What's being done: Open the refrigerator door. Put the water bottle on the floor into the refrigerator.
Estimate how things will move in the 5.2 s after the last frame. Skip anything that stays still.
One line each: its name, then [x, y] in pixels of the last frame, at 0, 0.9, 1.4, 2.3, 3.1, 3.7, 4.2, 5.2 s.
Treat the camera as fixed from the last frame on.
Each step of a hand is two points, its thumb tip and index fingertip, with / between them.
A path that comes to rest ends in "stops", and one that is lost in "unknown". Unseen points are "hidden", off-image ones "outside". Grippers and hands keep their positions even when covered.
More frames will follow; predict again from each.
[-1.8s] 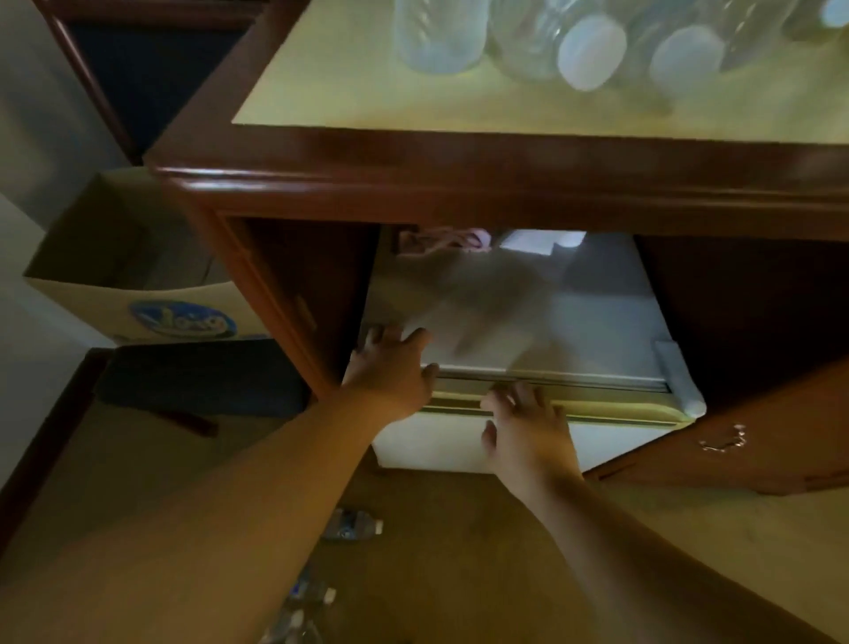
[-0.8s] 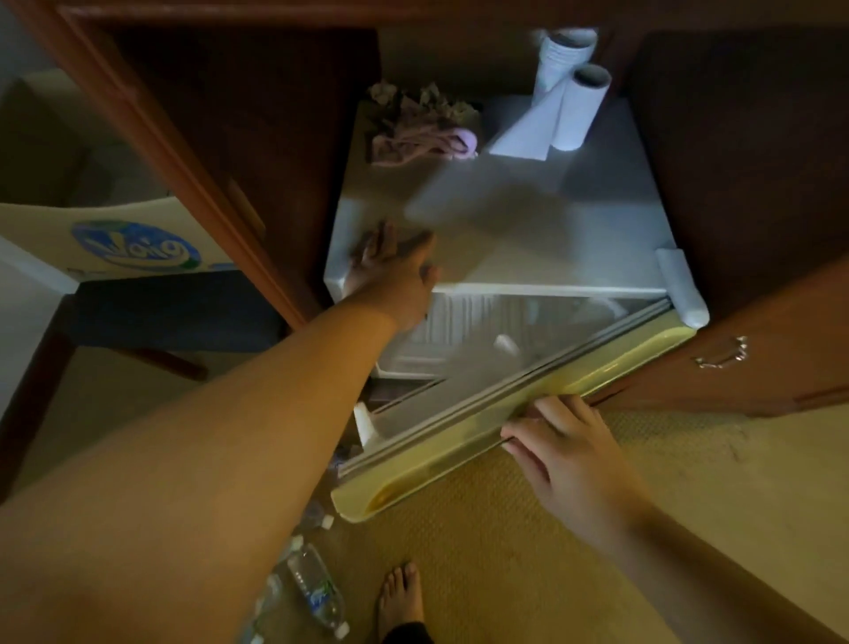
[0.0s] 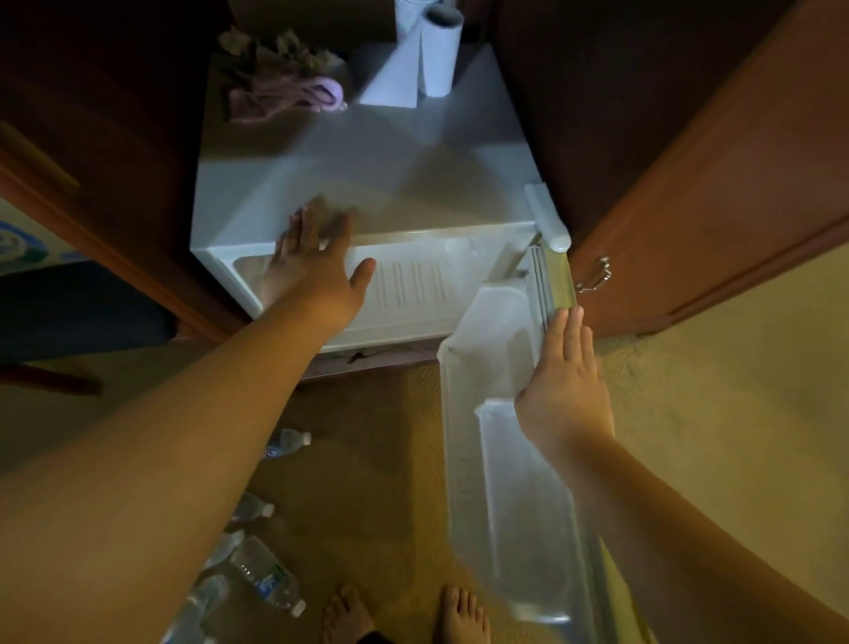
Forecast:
white mini refrigerator door: [531, 465] [652, 408] [510, 317] stops
water bottle with navy label: [285, 442] [285, 442] [285, 442] [261, 454] [268, 440] [340, 349] [400, 280] [432, 242]
water bottle with blue-green label: [265, 574] [265, 574] [265, 576] [263, 579] [232, 579] [238, 425] [329, 360] [332, 351]
left hand: [367, 255]/[343, 205] [383, 284]/[345, 206] [222, 498]/[185, 465] [279, 596]/[255, 603] [230, 597]/[213, 596] [224, 429]/[205, 408] [326, 353]/[321, 332] [335, 336]/[331, 320]
right hand: [539, 381]/[572, 309] [590, 368]/[622, 289] [359, 427]/[330, 359] [287, 475]/[267, 445] [259, 436]/[250, 426] [333, 338]/[330, 323] [403, 266]/[404, 259] [433, 221]/[443, 223]

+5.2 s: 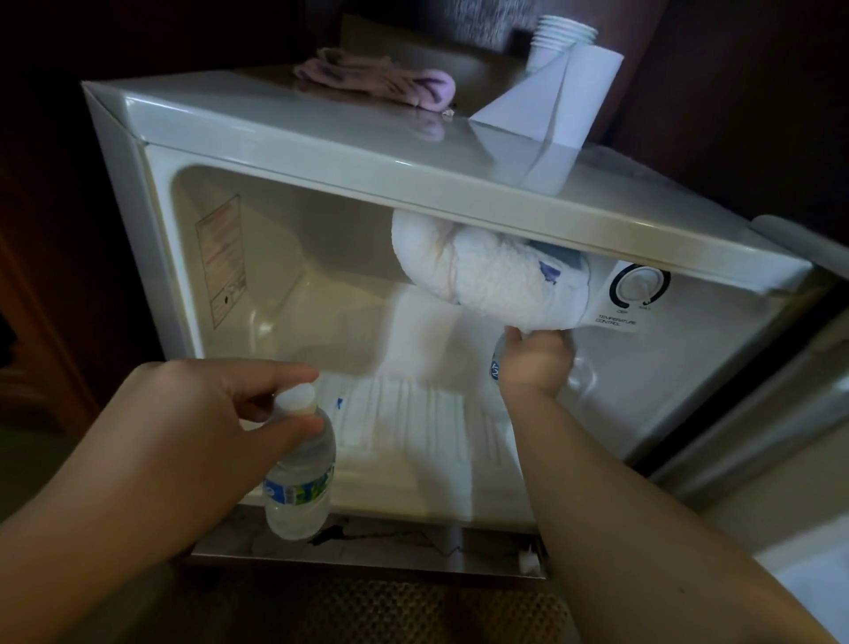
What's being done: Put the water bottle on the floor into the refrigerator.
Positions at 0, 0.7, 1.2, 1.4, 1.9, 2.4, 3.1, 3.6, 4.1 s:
water bottle with navy label: [500, 361] [517, 364] stops
water bottle with blue-green label: [299, 471] [389, 444] [447, 370] [481, 358] [487, 369] [488, 350] [485, 361] stops
left hand: [319, 434]/[326, 388] [381, 397]/[387, 368] [437, 336]/[425, 305] [464, 331]/[463, 323] [489, 336]/[468, 326] [489, 374]/[468, 334] [456, 419]/[425, 358] outside unknown
right hand: [513, 326]/[524, 334] [518, 358]/[546, 344] [626, 148]/[638, 101] [617, 164]/[611, 218] [613, 174]/[630, 231] [603, 169]/[620, 226] [620, 160]/[612, 158] outside outside

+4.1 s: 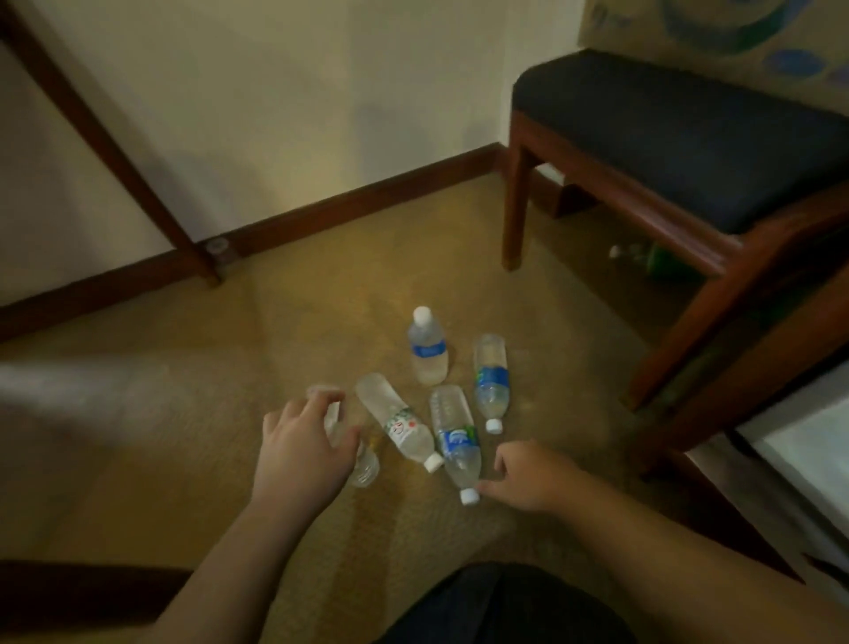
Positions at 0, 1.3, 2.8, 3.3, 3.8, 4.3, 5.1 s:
water bottle with blue-green label: [455, 440] outside outside outside stops
water bottle with white label: [353, 451] outside outside outside outside outside outside
left hand: [358, 422]/[345, 394] outside outside outside outside outside outside
right hand: [471, 484]/[494, 478] outside outside outside outside outside outside

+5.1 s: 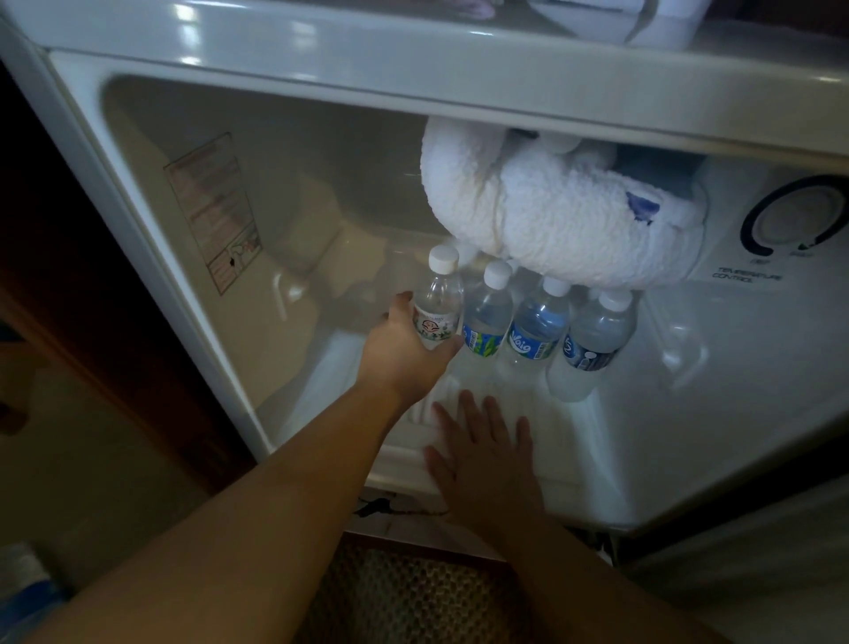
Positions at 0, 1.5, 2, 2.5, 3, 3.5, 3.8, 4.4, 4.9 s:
water bottle with white label: hidden outside outside [101, 604] [373, 366] [362, 326] [374, 320] [386, 305] [386, 305]
water bottle with blue-green label: hidden outside outside outside [167, 508] [177, 489] [192, 480] [309, 366] [336, 334]
left hand: [458, 338]/[416, 300] outside outside outside [127, 430]/[159, 340] [155, 403]/[187, 319] [180, 397]/[209, 325] [307, 295]/[302, 277] [330, 280]/[345, 271]
right hand: [431, 448]/[442, 401] outside outside [19, 585]/[46, 558] [360, 309]/[381, 295] [354, 271]/[367, 255] [382, 263]/[380, 265] [360, 453]/[359, 406] [357, 456]/[355, 401]

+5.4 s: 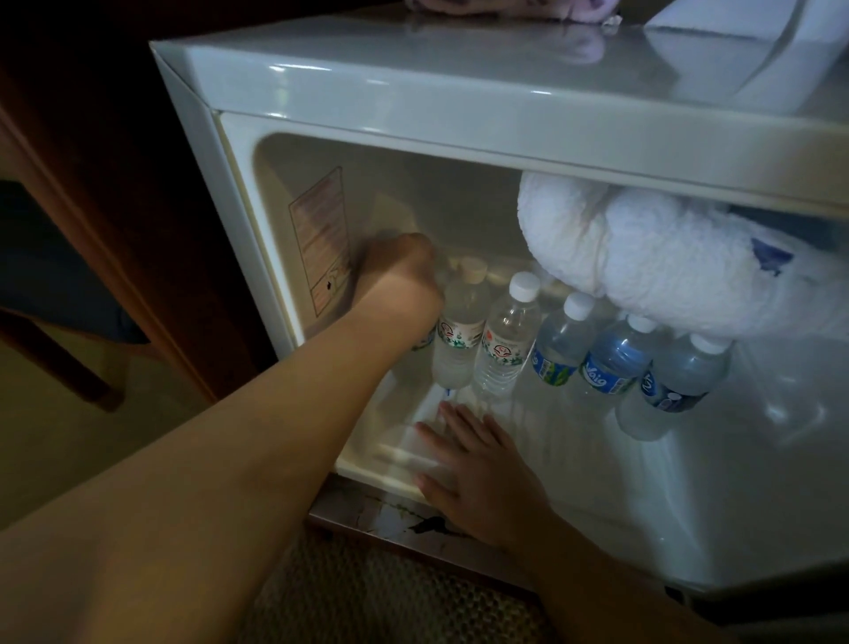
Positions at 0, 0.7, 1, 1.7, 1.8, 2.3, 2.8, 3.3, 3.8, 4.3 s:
water bottle with blue-green label: [424, 332] [421, 279] [415, 312] stops
water bottle with plain blue label: outside outside outside outside outside outside [219, 552] [422, 482] [473, 455] [491, 430]
water bottle with blue-green label: [102, 611] [102, 611] [102, 611] [102, 611] [89, 586] [101, 622] [444, 558] [671, 444] [665, 439] [673, 432]
left hand: [423, 277]/[426, 260] [415, 309]/[438, 271] [242, 540]/[252, 528] outside outside outside [170, 550]/[178, 507] [422, 448]/[413, 431] [487, 418]/[486, 413] [511, 384]/[507, 360]
right hand: [422, 473]/[421, 417] [422, 476]/[422, 424] [419, 484]/[426, 445] outside/[152, 607] outside/[146, 621] [105, 594]/[136, 575] [461, 509]/[474, 483] [703, 397]/[717, 392] [710, 402]/[724, 392] [702, 403]/[764, 377]

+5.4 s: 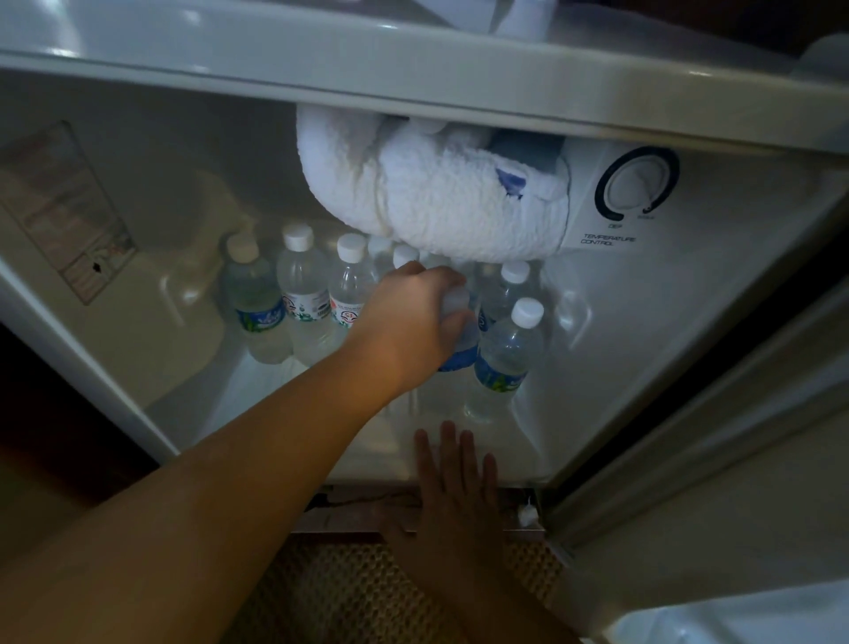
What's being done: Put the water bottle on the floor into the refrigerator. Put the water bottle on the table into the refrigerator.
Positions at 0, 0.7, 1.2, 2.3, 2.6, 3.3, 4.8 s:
water bottle with plain blue label: [455, 348] [451, 350] [459, 344] [453, 303] stops
water bottle with blue-green label: [504, 361] [504, 361] [508, 351] [505, 344] stops
left hand: [463, 307]/[459, 282] [446, 318]/[421, 267] [460, 301]/[454, 273] unknown
right hand: [379, 506]/[424, 433] [471, 405]/[521, 384] [477, 376]/[522, 356] unknown

